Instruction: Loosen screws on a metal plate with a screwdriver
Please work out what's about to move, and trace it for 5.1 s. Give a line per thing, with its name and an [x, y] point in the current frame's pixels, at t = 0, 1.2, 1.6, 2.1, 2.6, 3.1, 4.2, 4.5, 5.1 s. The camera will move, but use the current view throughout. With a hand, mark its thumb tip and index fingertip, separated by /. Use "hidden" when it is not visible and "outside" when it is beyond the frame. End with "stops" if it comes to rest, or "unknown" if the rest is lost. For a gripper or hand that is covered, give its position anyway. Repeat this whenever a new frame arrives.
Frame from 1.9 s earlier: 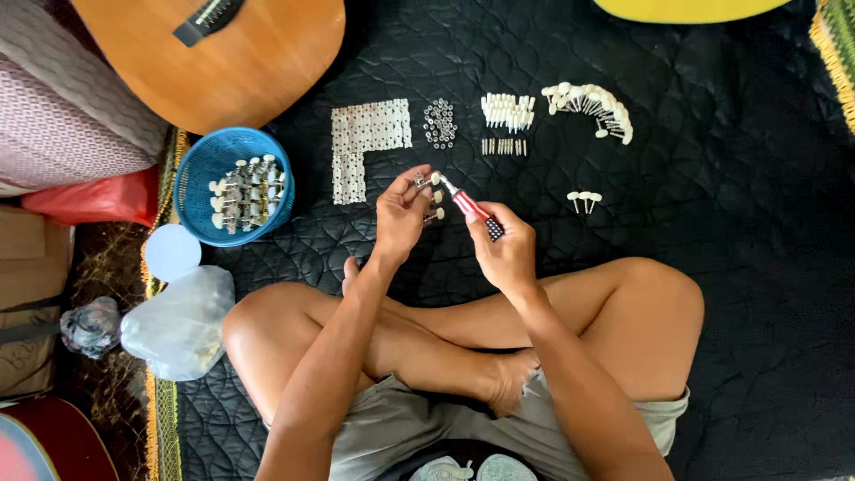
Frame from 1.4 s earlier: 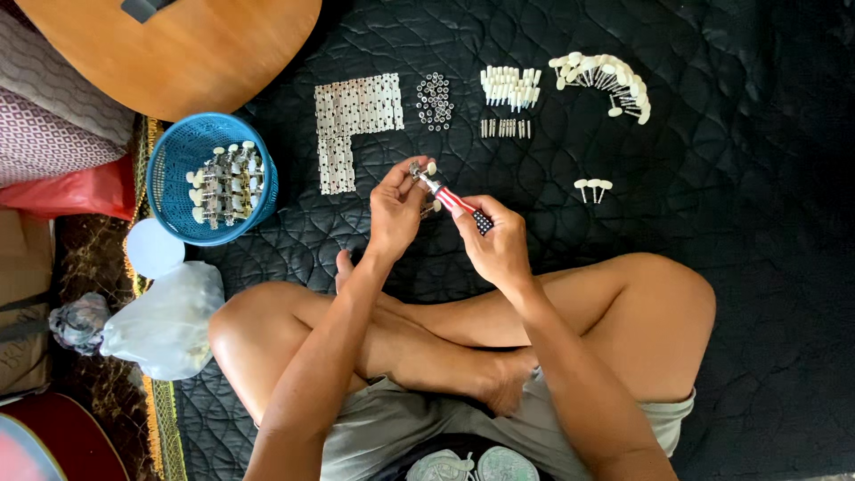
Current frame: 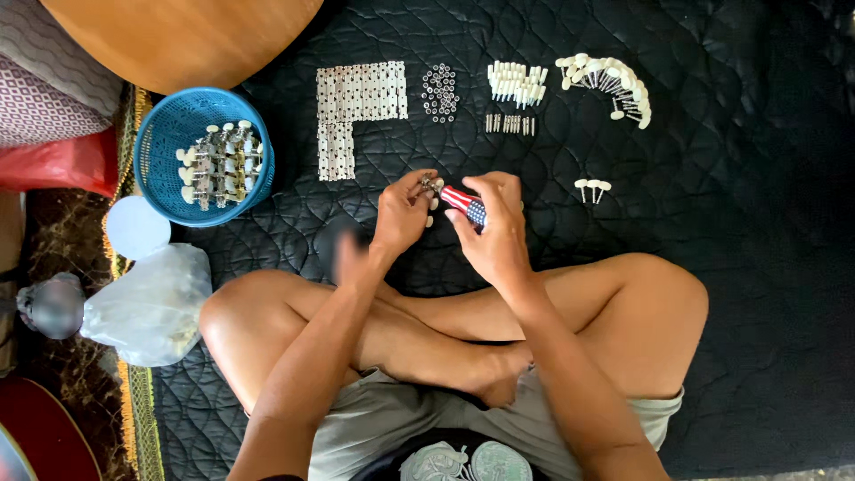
right hand: [451, 210]/[463, 179] [466, 197]/[479, 199] [470, 198]/[477, 196] [462, 209]/[475, 190] [456, 206]/[467, 182] [469, 196]/[479, 186] [462, 201]/[475, 180] [462, 203]/[470, 183] [462, 202]/[474, 189]

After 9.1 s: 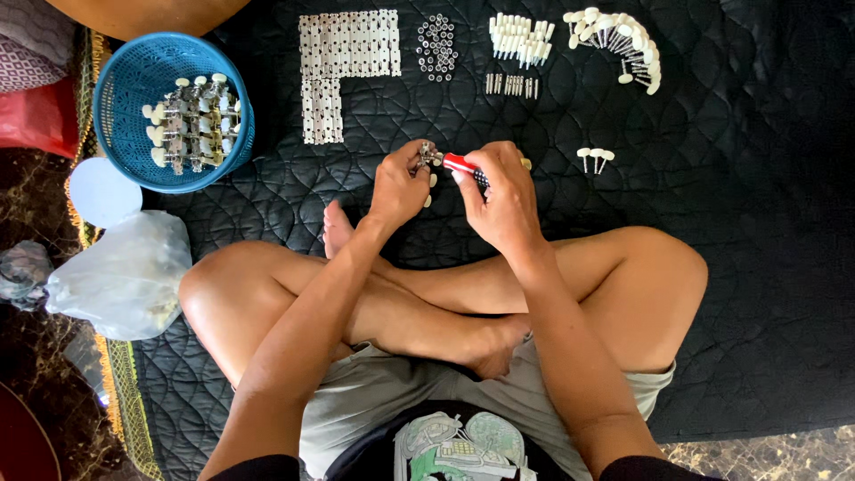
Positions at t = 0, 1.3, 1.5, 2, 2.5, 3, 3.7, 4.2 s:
screwdriver with American flag handle: [462, 166] [484, 158] [470, 195] [468, 200] stops
metal guitar tuner plate with white keys: [426, 162] [413, 172] [417, 172] [434, 197] [435, 198] [428, 180] [410, 143] [417, 145]
white-knobbed tuning key: [437, 159] [426, 149] [430, 151] [435, 154] [438, 157] [442, 159] [410, 115] [415, 123]
left hand: [425, 163]/[431, 138] [416, 137]/[431, 140] [418, 138]/[437, 139] [442, 160]/[454, 161] [439, 165]/[447, 170] [425, 147]/[442, 166] [390, 116]/[415, 121] [403, 115]/[420, 126]
right hand: [458, 171]/[465, 163] [483, 169]/[489, 155] [474, 202]/[470, 192] [447, 176]/[444, 159] [443, 175]/[447, 162] [439, 127]/[439, 124] [420, 74]/[419, 71] [421, 115]/[415, 123]

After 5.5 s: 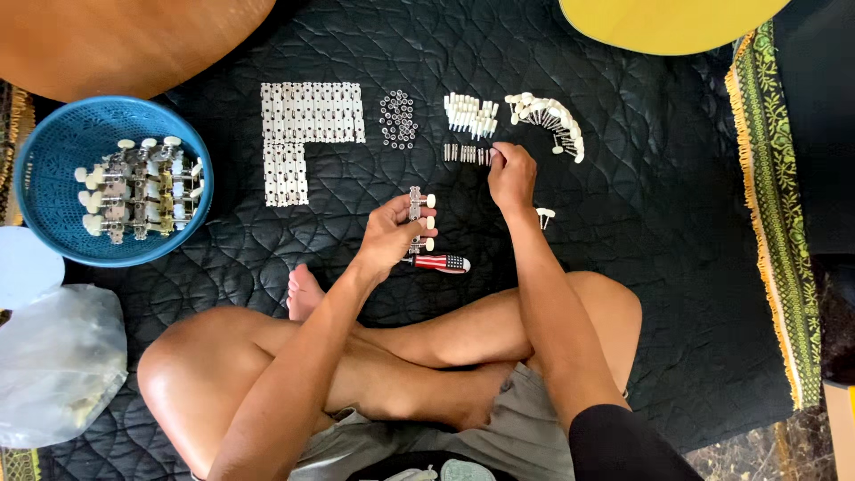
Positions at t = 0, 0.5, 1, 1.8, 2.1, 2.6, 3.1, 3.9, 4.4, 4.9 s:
white-knobbed tuning key: hidden [434, 203] [523, 148] [577, 160] [559, 153] [547, 158] [578, 163] [575, 167] [568, 161] [581, 167]
right hand: [493, 153]/[493, 149] [429, 202]/[424, 197] [531, 152]/[527, 148] [577, 157]/[586, 157] [552, 153]/[556, 148] [544, 156]/[548, 156] [586, 164]/[577, 162] [572, 167]/[574, 162] [560, 158]/[566, 156] [451, 254]/[448, 239]

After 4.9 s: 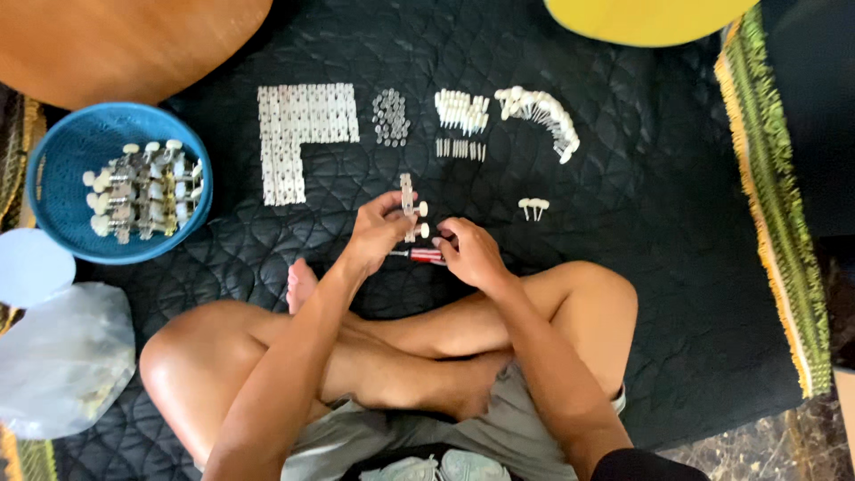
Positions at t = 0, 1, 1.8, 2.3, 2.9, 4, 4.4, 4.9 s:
screwdriver with American flag handle: [425, 255] [424, 223] [423, 221] [421, 235] [422, 223] [431, 218] stops
metal guitar tuner plate with white keys: [407, 206] [387, 192] [387, 192] [391, 201] stops
left hand: [415, 219]/[413, 194] [394, 207]/[397, 184] [394, 207]/[399, 186] [384, 211]/[398, 193] [393, 211]/[400, 189] [389, 212]/[397, 190] [389, 213]/[397, 195] [397, 212]/[398, 194]
right hand: [441, 243]/[438, 228] [421, 231]/[422, 218] [423, 224]/[420, 219] [427, 223]/[408, 241] [430, 227]/[419, 213] [427, 223]/[438, 203] [441, 214]/[444, 213] [432, 223]/[438, 209]

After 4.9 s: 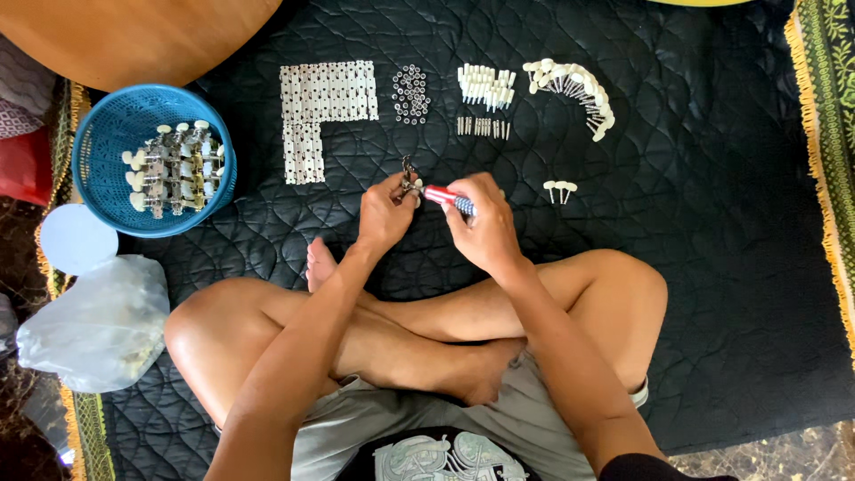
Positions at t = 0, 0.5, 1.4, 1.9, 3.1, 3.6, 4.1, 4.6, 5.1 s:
right hand: [444, 203]/[450, 188] [438, 202]/[450, 185] [440, 209]/[445, 194] [440, 209]/[444, 189] [437, 206]/[445, 187] [455, 196]/[453, 211] [441, 212]/[442, 194] [442, 210]/[446, 193] [450, 211]/[437, 211]

